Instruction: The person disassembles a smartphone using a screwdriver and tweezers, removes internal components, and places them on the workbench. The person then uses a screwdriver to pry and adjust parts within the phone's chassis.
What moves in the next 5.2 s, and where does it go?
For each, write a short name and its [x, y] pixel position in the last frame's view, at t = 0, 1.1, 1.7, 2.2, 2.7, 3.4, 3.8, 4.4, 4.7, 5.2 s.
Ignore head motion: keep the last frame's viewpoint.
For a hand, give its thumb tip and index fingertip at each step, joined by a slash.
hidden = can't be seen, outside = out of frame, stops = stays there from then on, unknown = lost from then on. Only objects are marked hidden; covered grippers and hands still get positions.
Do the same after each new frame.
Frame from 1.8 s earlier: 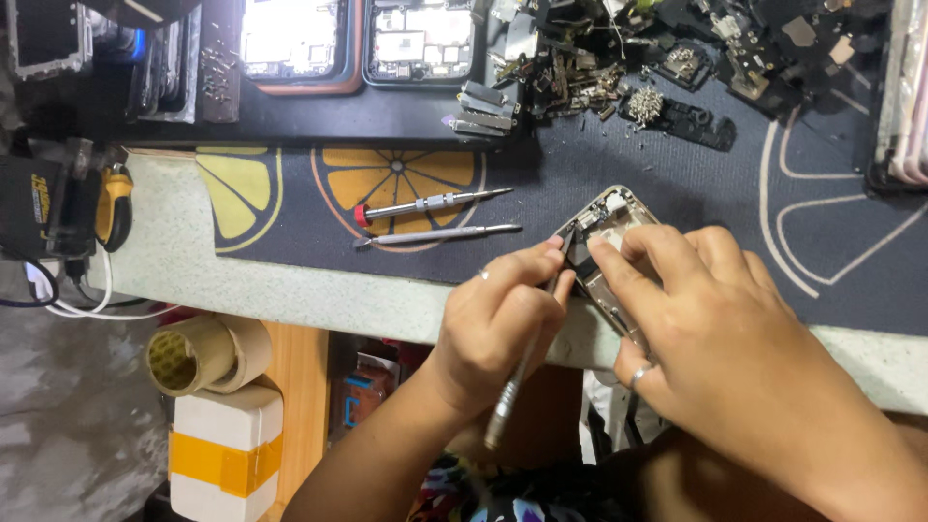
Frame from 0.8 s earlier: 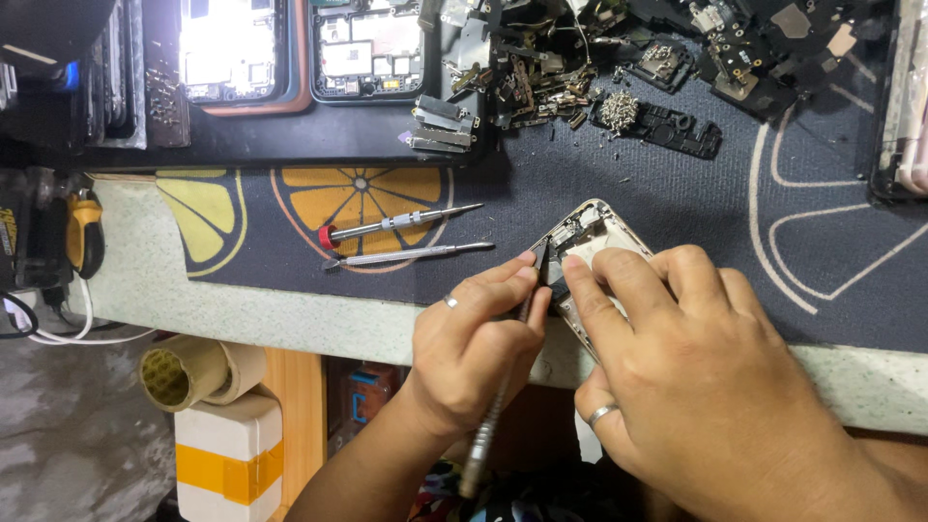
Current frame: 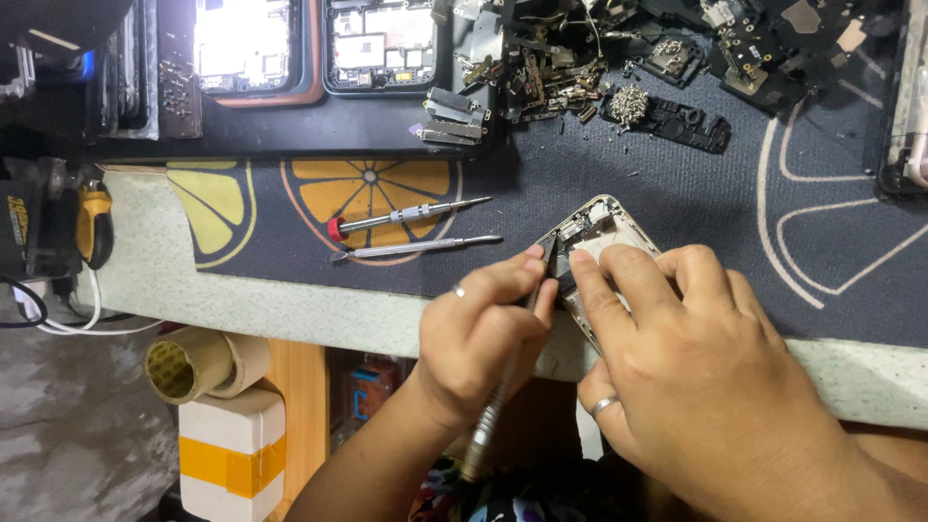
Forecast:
silver craft knife: [510, 362] [425, 331] [485, 350] [554, 377] [494, 355] [453, 347] [451, 336] [435, 304] [435, 311] [436, 295]
left hand: [554, 280]/[527, 311] [518, 289]/[440, 302] [552, 281]/[489, 303] [571, 281]/[553, 312] [538, 292]/[524, 292] [516, 289]/[497, 290] [522, 284]/[498, 286] [517, 271]/[493, 267] [516, 274]/[498, 273] [518, 266]/[490, 265]
right hand: [602, 376]/[585, 261] [605, 374]/[579, 265] [603, 368]/[577, 260] [609, 358]/[582, 261] [610, 373]/[587, 263] [605, 363]/[587, 258] [603, 373]/[577, 257] [603, 373]/[582, 253] [598, 372]/[578, 255] [590, 380]/[575, 258]

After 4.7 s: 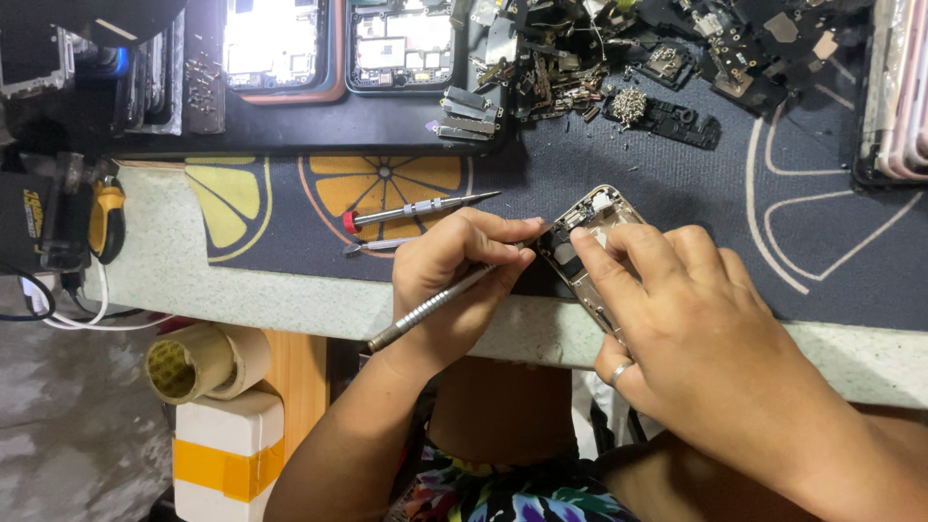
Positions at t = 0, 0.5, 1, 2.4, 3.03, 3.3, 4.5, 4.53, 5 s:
opened gold phone chassis: [600, 255] [603, 257] [603, 258] [597, 254] [600, 252] [601, 254] [601, 253] [601, 253] [601, 288]
silver craft knife: [452, 291] [452, 277] [479, 347] [522, 363] [546, 354] [535, 356] [542, 352] [542, 352] [525, 356]
left hand: [529, 257]/[512, 255] [530, 249]/[505, 248] [548, 271]/[522, 281] [559, 280]/[533, 302] [565, 283]/[547, 298] [567, 283]/[546, 290] [565, 286]/[549, 290] [563, 287]/[549, 287] [550, 284]/[537, 284]
right hand: [606, 351]/[587, 239] [598, 359]/[584, 241] [601, 346]/[586, 239] [594, 346]/[580, 250] [587, 348]/[583, 246] [590, 343]/[582, 246] [595, 343]/[584, 243] [595, 343]/[584, 243] [588, 286]/[584, 232]

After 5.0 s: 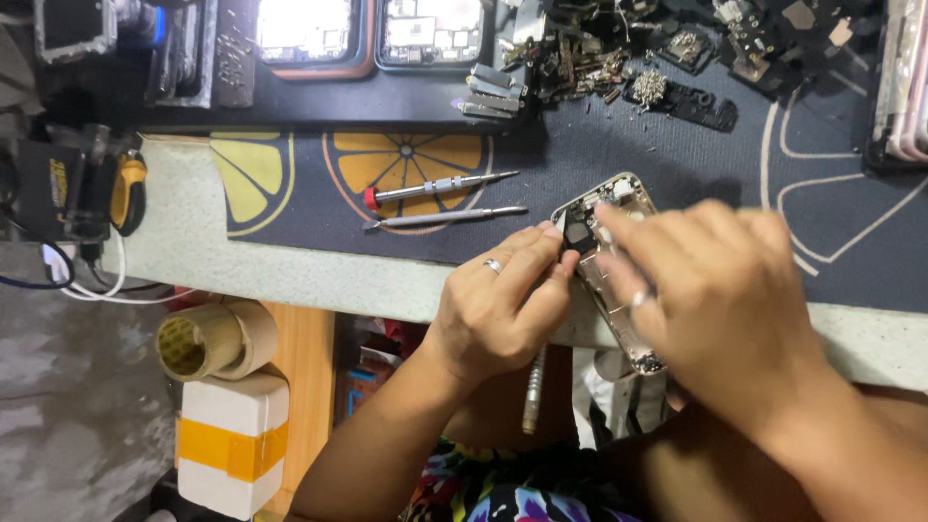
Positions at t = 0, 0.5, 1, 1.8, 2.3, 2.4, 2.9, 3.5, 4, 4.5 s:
opened gold phone chassis: [621, 268] [606, 268] [607, 279] [622, 262] [640, 267] [641, 265] [638, 263] [631, 249] [633, 226] [632, 230]
silver craft knife: [544, 334] [529, 330] [525, 327] [490, 318] [476, 185] [480, 178] [485, 196] [483, 174] stops
red-capped precision screwdriver: [436, 186] [436, 186] [436, 186] [436, 186] [436, 186] [436, 186] [451, 174] [464, 140] [470, 159] [520, 189]
left hand: [571, 263]/[558, 263] [560, 252]/[538, 276] [560, 254]/[541, 277] [540, 244]/[514, 258] [483, 196]/[430, 169] [484, 181]/[431, 168] [412, 185]/[430, 159] [420, 166]/[429, 142] [452, 167]/[377, 131] [509, 195]/[480, 166]
right hand: [607, 266]/[605, 213] [592, 227]/[588, 216] [587, 209]/[591, 205] [634, 351]/[624, 320] [613, 390]/[611, 287] [618, 384]/[617, 274] [642, 359]/[614, 276] [636, 347]/[599, 256] [634, 347]/[611, 252] [650, 327]/[612, 253]

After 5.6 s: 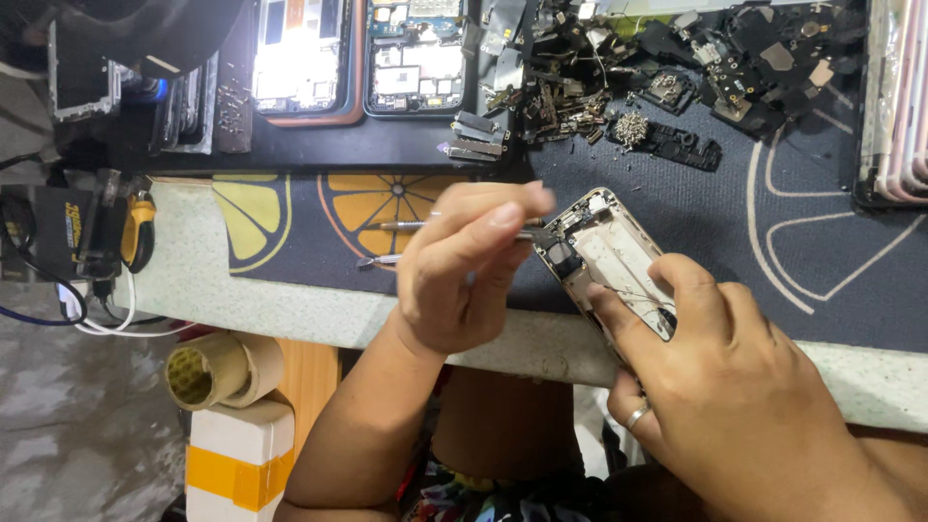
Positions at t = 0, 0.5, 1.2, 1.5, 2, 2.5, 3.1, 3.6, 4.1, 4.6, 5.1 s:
opened gold phone chassis: [618, 273] [621, 272] [619, 273] [618, 276] [633, 264] [630, 278] [609, 317] [616, 296] [618, 306] [612, 311] [614, 315]
red-capped precision screwdriver: [519, 232] [520, 229] [511, 235] [493, 230] [636, 43] [704, 33] [405, 214] [510, 270] [503, 261] [504, 259] [510, 257]
left hand: [524, 244]/[505, 218] [557, 246]/[511, 196] [531, 237]/[492, 200] [520, 226]/[453, 172] [633, 130]/[655, 66] [653, 127]/[725, 7] [500, 227]/[482, 196] [544, 300]/[540, 284] [527, 279]/[530, 270] [523, 280]/[532, 271] [519, 282]/[533, 272]
right hand: [622, 380]/[590, 296] [619, 397]/[593, 300] [624, 382]/[598, 303] [626, 378]/[597, 298] [638, 391]/[607, 287] [649, 382]/[614, 300] [613, 322]/[613, 252] [603, 246]/[590, 223] [604, 249]/[598, 227] [585, 254]/[590, 235] [588, 242]/[582, 221]

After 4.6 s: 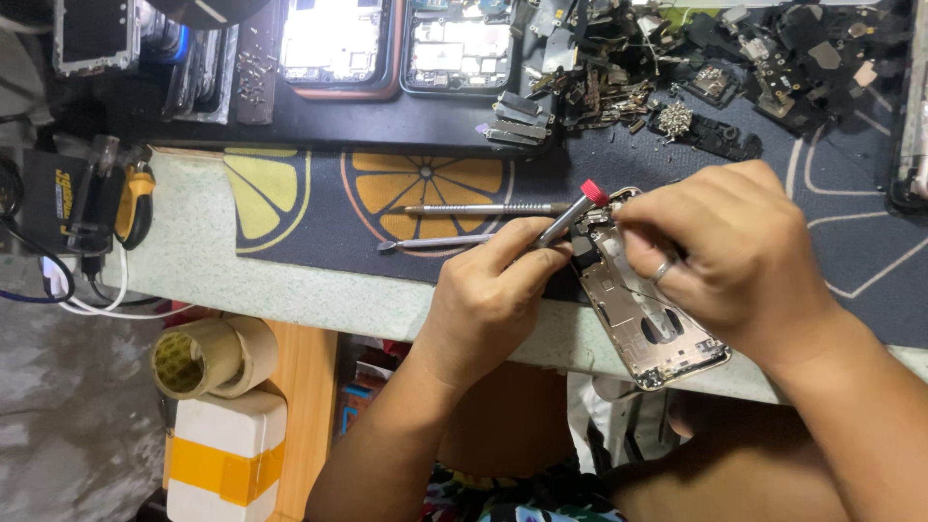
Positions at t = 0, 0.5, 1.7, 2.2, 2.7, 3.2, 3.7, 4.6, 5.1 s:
small black speaker module: [584, 249] [584, 249] [584, 249] [584, 249] [584, 249] [584, 249] [584, 249] [617, 229] [605, 236]
right hand: [617, 234]/[625, 213] [620, 221]/[615, 201] [618, 224]/[623, 218] [626, 230]/[626, 222] [623, 226]/[620, 218] [617, 237]/[624, 224] [619, 231]/[622, 227] [671, 240]/[665, 219] [622, 248]/[616, 200]

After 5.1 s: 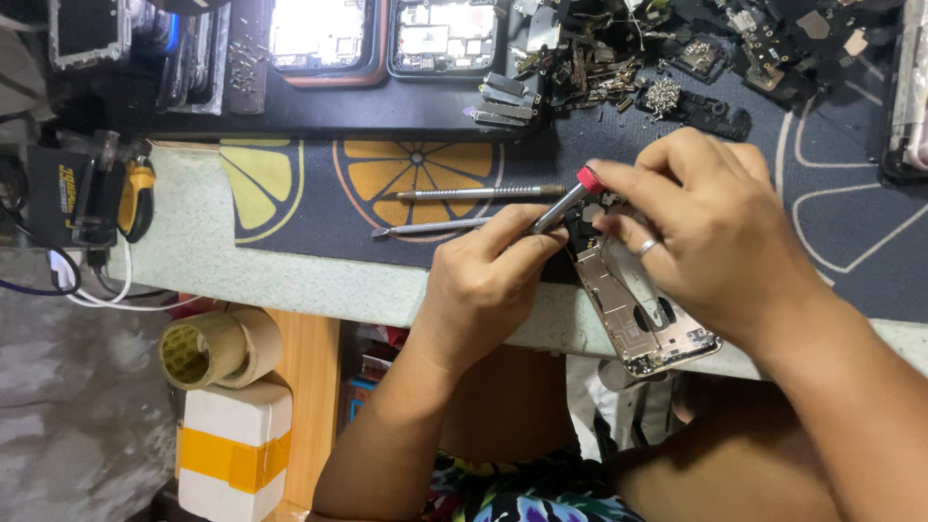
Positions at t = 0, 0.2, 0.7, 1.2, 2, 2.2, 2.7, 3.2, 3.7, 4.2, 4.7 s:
opened gold phone chassis: [635, 281] [637, 280] [631, 279] [644, 275] [627, 285] [622, 287] [622, 285] [641, 278] [662, 287] stops
red-capped precision screwdriver: [554, 213] [554, 214] [548, 216] [523, 207] [520, 216] [518, 219] [513, 215] [465, 224] [461, 217] [465, 264] [521, 290]
small black speaker module: [594, 216] [611, 223] [785, 124] [695, 166] outside outside hidden hidden hidden hidden hidden
left hand: [547, 243]/[558, 236] [545, 246]/[558, 236] [544, 245]/[552, 238] [567, 256]/[555, 232] [555, 257]/[543, 246] [550, 260]/[539, 249] [543, 253]/[537, 241] [473, 254]/[429, 225] [456, 251]/[458, 226] [498, 263]/[486, 241] [554, 290]/[540, 265]
right hand: [611, 226]/[603, 177] [637, 231]/[637, 199] [788, 129]/[814, 95] [710, 172]/[723, 152] [690, 24]/outside outside [666, 222]/[694, 172] [626, 360]/[641, 261] [650, 373]/[662, 261] [658, 383]/[665, 266] [658, 382]/[669, 270]

